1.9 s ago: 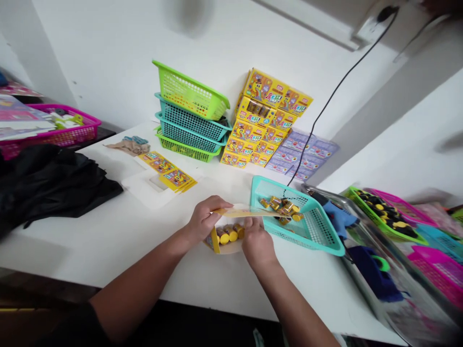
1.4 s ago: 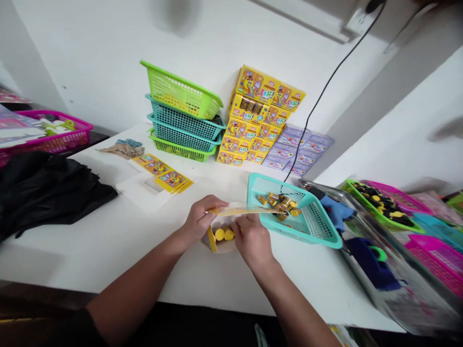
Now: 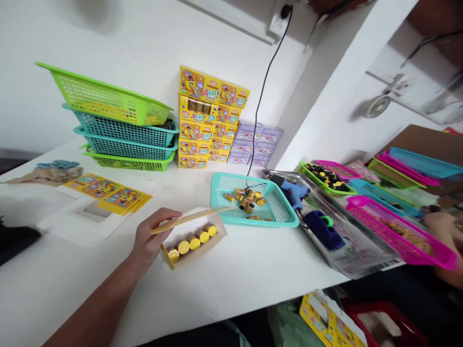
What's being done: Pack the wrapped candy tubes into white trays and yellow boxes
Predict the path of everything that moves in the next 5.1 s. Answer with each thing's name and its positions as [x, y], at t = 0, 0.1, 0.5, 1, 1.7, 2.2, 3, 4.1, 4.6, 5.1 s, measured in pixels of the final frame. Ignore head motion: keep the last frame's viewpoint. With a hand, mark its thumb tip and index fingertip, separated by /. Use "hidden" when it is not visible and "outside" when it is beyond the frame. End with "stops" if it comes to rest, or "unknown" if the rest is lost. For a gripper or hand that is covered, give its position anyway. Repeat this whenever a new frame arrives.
yellow candy box with window lid: [194, 238] [194, 238] [192, 235] [192, 233] [188, 230] [191, 231] [194, 226] [194, 230] stops
pair of yellow-capped candy tubes: hidden hidden hidden [252, 203] [171, 228] [186, 220] hidden [169, 236] [171, 234] [170, 240]
left hand: [174, 224]/[180, 218] [173, 225]/[181, 219] [171, 220]/[177, 218] [172, 218]/[176, 220] [167, 212]/[175, 211] [169, 214]/[177, 213] stops

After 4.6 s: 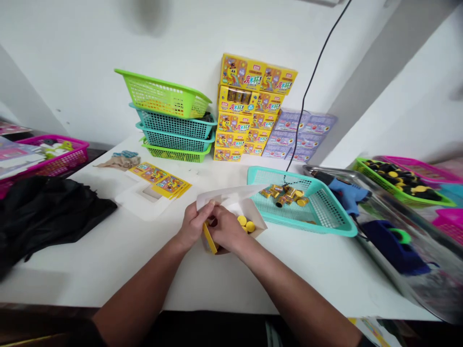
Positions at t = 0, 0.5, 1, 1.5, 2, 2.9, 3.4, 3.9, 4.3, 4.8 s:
yellow candy box with window lid: [234, 222] [234, 221] [234, 222] [230, 224] [234, 225] [225, 227] [224, 222] [222, 216] stops
candy tube with yellow cap: hidden hidden hidden hidden hidden hidden [278, 194] [229, 224] [227, 214] [220, 218]
left hand: [214, 203]/[218, 206] [212, 204]/[217, 206] [210, 203]/[218, 206] [211, 205]/[219, 206] [216, 206]/[220, 208] [207, 200]/[208, 198] unknown
right hand: [206, 228]/[203, 220] [204, 233]/[201, 224] [210, 239]/[204, 228] [239, 225]/[233, 219] [227, 228]/[223, 226] [288, 215]/[282, 212] [277, 203]/[277, 200] [222, 223]/[233, 224] [235, 218]/[227, 210] [245, 225]/[245, 229]

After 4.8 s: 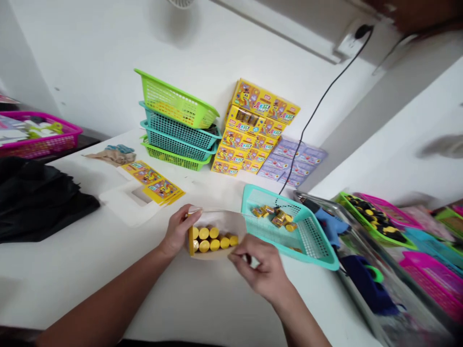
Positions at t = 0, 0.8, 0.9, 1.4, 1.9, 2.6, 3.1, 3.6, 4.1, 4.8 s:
yellow candy box with window lid: [216, 234] [217, 229] [219, 227] [219, 237] [218, 241] [221, 242] [221, 241] [222, 241] [221, 243] [221, 245]
pair of yellow-capped candy tubes: hidden [271, 213] [275, 234] [247, 236] [225, 237] [225, 237] [225, 237] [225, 237] [225, 238] [247, 243]
left hand: [201, 212]/[202, 212] [198, 208]/[201, 208] [199, 209]/[201, 211] [205, 218]/[204, 221] [207, 221]/[206, 221] [207, 221]/[205, 223] [207, 221]/[205, 224] [207, 221]/[205, 223] stops
right hand: [239, 248]/[239, 252] [265, 219]/[265, 215] [267, 241]/[263, 233] [238, 226]/[236, 227] [241, 240]/[236, 233] [234, 230]/[233, 230] [236, 235]/[235, 236] [232, 228]/[231, 230] [235, 238]/[226, 231] [279, 220]/[282, 214]

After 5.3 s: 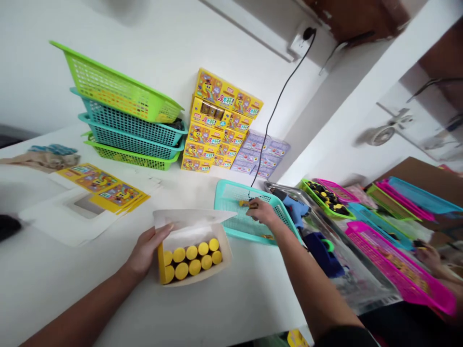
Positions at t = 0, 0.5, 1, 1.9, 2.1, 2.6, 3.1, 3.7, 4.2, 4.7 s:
candy tube with yellow cap: [252, 204] [182, 238] [196, 224] [187, 241] [180, 224] [158, 227] [164, 228] [180, 237] [185, 244] [185, 244]
candy tube with yellow cap: hidden [180, 255] [188, 237] [202, 240] [197, 229] [170, 234] [173, 248] stops
left hand: [172, 225]/[179, 228] [171, 225]/[177, 232] [161, 219]/[160, 222] [195, 244]/[188, 230] [184, 231]/[186, 217] [167, 233]/[154, 220] [169, 237]/[157, 216] [147, 223]/[147, 217] [166, 219]/[172, 225] unknown
right hand: [249, 215]/[248, 207] [176, 264]/[182, 231] [192, 246]/[202, 215] [202, 245]/[202, 236] [196, 238]/[196, 231] [167, 244]/[172, 230] [173, 229]/[170, 230] [182, 245]/[183, 235] [261, 218]/[260, 221] [260, 229]/[259, 227]

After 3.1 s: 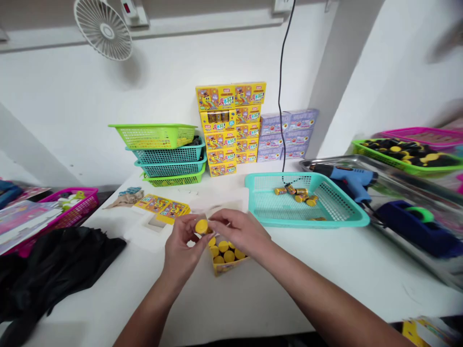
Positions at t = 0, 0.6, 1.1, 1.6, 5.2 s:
candy tube with yellow cap: [202, 227] [221, 233] [224, 237] [224, 237] hidden
left hand: [210, 234]/[197, 219] [191, 226]/[191, 221] [206, 221]/[214, 225] unknown
right hand: [211, 226]/[210, 228] [226, 241]/[225, 232] [297, 201]/[297, 204] [304, 213]/[303, 211] unknown

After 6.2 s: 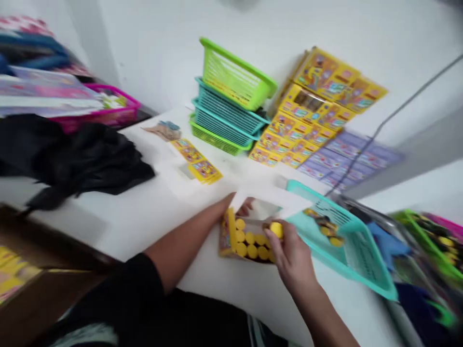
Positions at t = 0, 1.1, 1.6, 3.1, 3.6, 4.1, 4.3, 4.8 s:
candy tube with yellow cap: [275, 230] [261, 236] [261, 236] hidden hidden hidden hidden hidden
candy tube with yellow cap: hidden hidden hidden hidden [312, 214] [310, 245] [270, 233] [261, 236]
right hand: [269, 234]/[271, 226] [329, 218]/[330, 221] [317, 214]/[315, 209] [280, 236]/[274, 236] [315, 217]/[310, 211] [306, 250]/[311, 235] [273, 239]/[267, 229] [328, 221]/[323, 225]

